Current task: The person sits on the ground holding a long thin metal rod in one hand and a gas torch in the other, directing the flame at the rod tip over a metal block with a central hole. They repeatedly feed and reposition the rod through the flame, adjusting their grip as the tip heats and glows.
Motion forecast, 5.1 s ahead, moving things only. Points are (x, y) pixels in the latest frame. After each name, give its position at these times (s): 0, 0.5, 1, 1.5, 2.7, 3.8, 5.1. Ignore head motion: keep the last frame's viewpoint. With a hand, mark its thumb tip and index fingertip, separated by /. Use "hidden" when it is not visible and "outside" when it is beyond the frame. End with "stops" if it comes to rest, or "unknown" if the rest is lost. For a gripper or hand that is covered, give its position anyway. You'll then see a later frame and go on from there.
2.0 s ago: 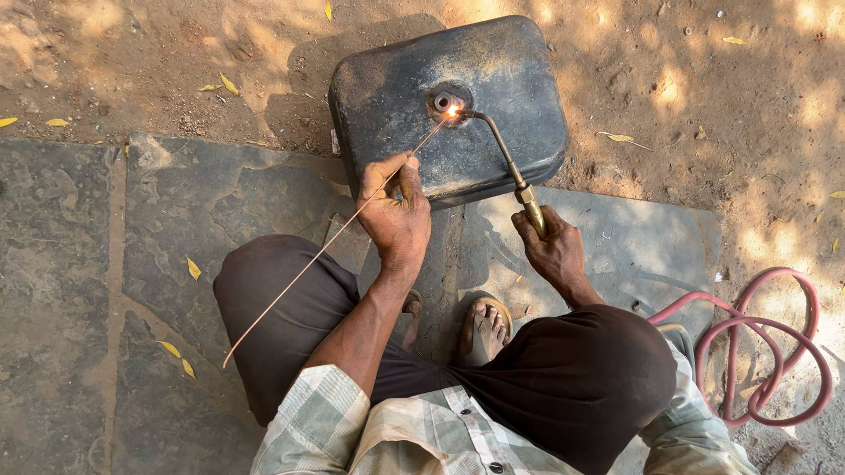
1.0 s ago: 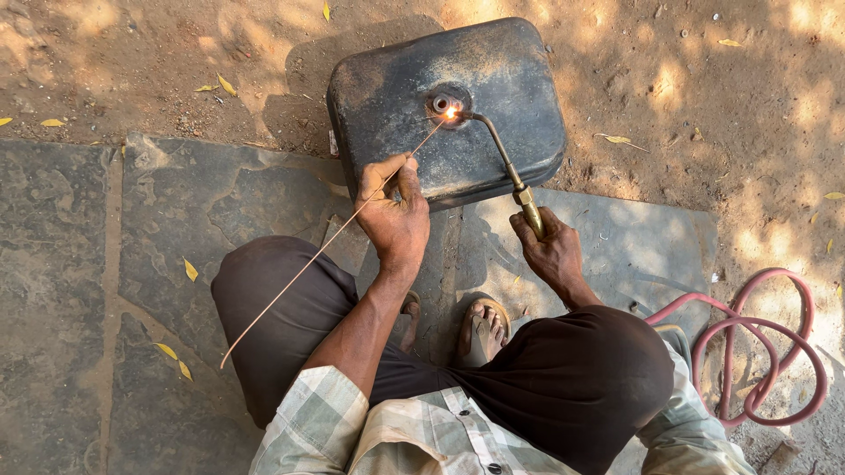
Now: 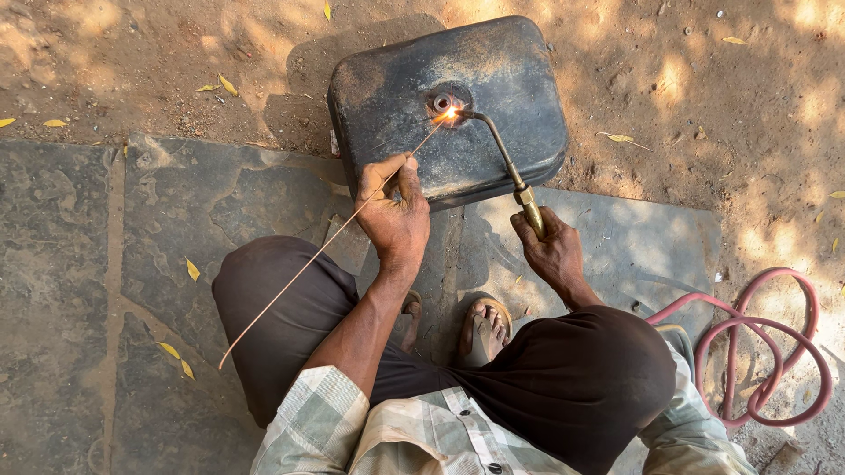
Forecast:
thin copper-colored filler rod: (330, 240) (329, 240) (330, 241) (329, 242) (330, 237) (369, 225) (438, 259)
brass gas welding torch: (518, 181) (518, 180) (517, 182) (517, 182) (572, 172) (603, 174) (525, 217)
dark metal tank with central hole: (448, 112) (448, 112) (448, 112) (448, 112) (448, 112) (475, 118) (513, 140)
left hand: (414, 164)/(407, 157) (414, 165)/(407, 157) (414, 166)/(408, 158) (414, 165)/(408, 158) (413, 164)/(407, 157) (435, 179)/(393, 191) (474, 213)/(475, 201)
right hand: (514, 219)/(522, 226) (514, 220)/(521, 226) (514, 221)/(521, 225) (514, 220)/(521, 226) (545, 206)/(544, 212) (570, 203)/(566, 207) (511, 262)/(513, 260)

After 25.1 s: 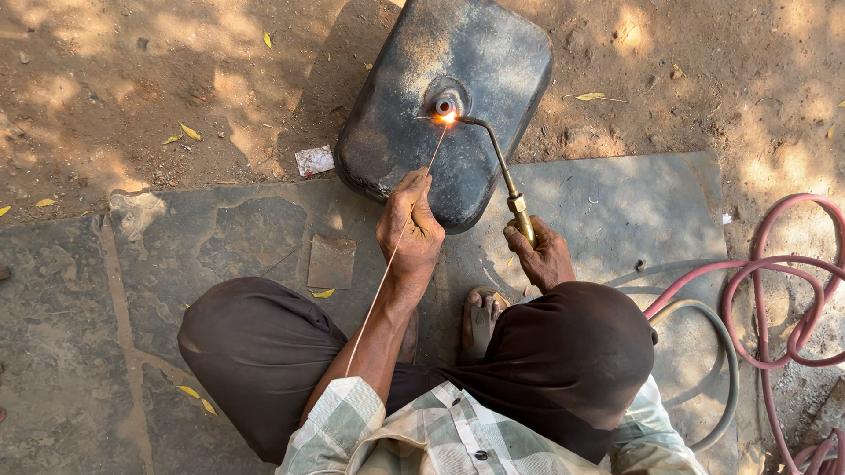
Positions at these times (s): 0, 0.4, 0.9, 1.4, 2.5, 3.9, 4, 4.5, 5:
thin copper-colored filler rod: (395, 249) (375, 238) (336, 208) stops
left hand: (426, 188)/(425, 180) (418, 180)/(414, 174) (390, 168)/(380, 162) (393, 169)/(386, 163) (385, 173)/(378, 168) (382, 163)/(372, 160) stops
right hand: (508, 228)/(509, 232) (509, 226)/(517, 220) (505, 216)/(514, 211) (508, 215)/(517, 211) (506, 212)/(514, 207) (499, 219)/(511, 214) (497, 218)/(509, 212) (500, 210)/(509, 206) (501, 210)/(510, 207)

